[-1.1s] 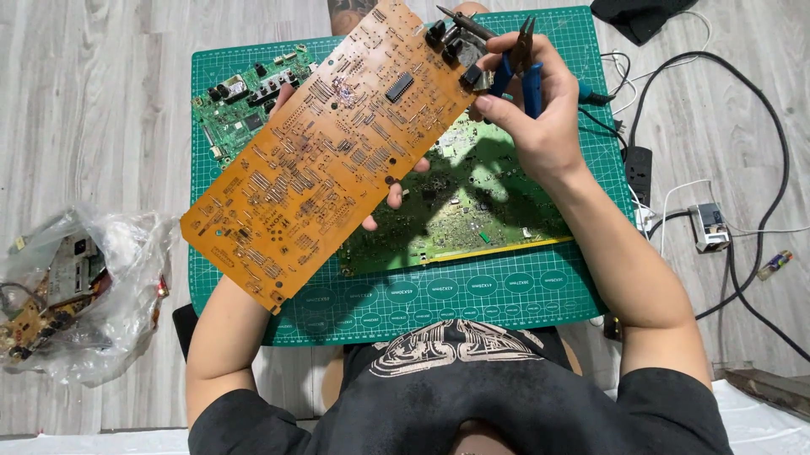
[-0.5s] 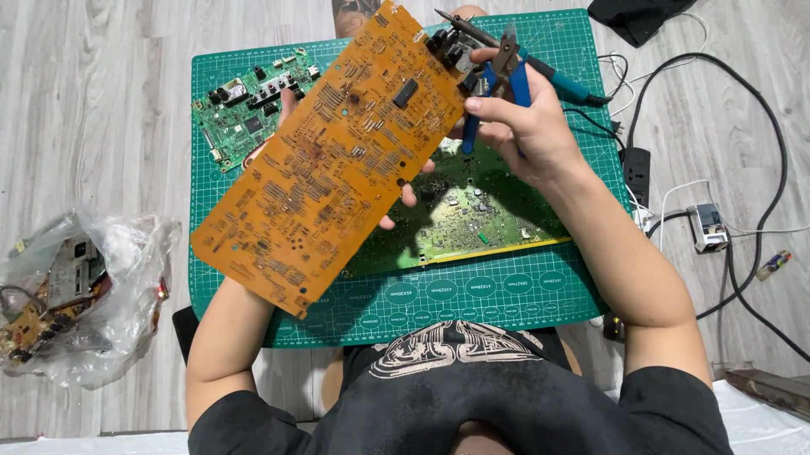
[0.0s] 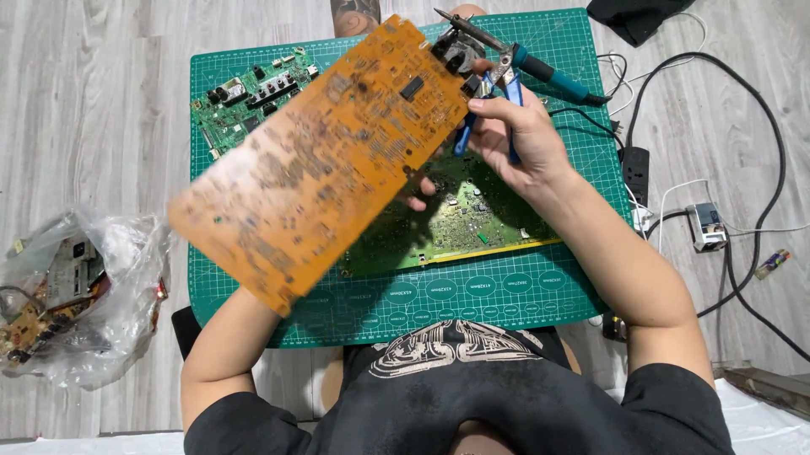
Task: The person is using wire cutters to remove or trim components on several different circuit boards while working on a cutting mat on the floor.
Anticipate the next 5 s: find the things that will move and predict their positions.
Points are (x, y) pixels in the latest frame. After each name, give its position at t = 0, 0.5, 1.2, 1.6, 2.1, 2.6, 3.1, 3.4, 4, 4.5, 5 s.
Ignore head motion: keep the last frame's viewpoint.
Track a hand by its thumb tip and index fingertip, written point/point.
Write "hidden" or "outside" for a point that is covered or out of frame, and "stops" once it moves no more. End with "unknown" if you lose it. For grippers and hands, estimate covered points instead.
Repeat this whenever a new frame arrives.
large orange circuit board: (325, 162) (306, 211) (253, 209) (300, 201) (342, 217) (360, 222) (306, 216) (277, 204) (212, 153) (226, 106) (237, 70)
blue-handled wire cutters: (496, 96) (467, 125) (443, 141) (433, 141) (433, 137) (436, 139) (440, 144) (442, 139) (444, 145) (441, 147) (437, 152)
left hand: (326, 223)/(298, 142) (337, 231)/(278, 155) (390, 166)/(241, 62) (393, 171)/(289, 74) (411, 166)/(306, 149) (416, 163)/(337, 159) (406, 175)/(297, 104) (384, 182)/(278, 72) (374, 155)/(321, 85) (341, 135)/(270, 37) (336, 124)/(296, 36)
right hand: (476, 111)/(475, 70) (441, 135)/(443, 99) (449, 152)/(415, 126) (439, 156)/(416, 122) (435, 150)/(418, 119) (433, 151)/(423, 123) (431, 142)/(422, 126) (438, 139)/(427, 110) (442, 144)/(429, 115) (439, 153)/(428, 109) (437, 156)/(426, 111)

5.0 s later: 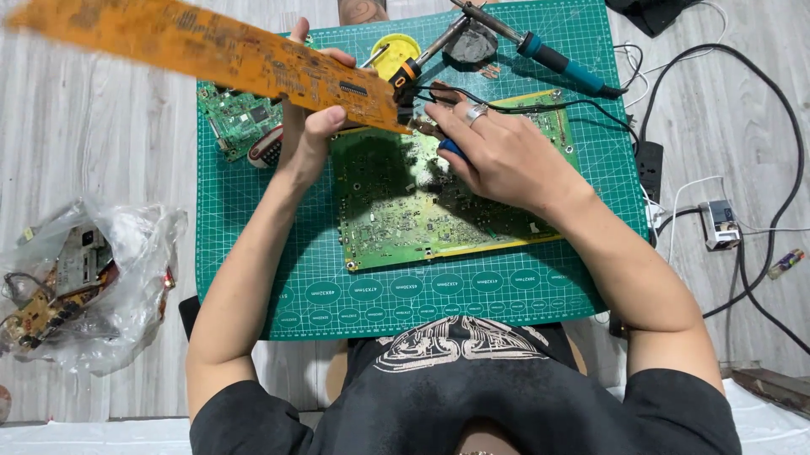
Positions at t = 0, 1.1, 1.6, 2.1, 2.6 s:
large orange circuit board: (240, 57) (248, 62) (261, 85) (301, 136) (260, 158)
blue-handled wire cutters: (445, 143) (440, 164) (440, 170) (439, 171) (449, 142)
left hand: (342, 113)/(302, 21) (382, 138)/(298, 23) (399, 152)/(318, 28) (367, 130)/(303, 27) (313, 76)/(267, 17)
right hand: (445, 147)/(435, 100) (442, 171)/(434, 125) (440, 174)/(440, 131) (442, 172)/(440, 142) (448, 147)/(456, 94)

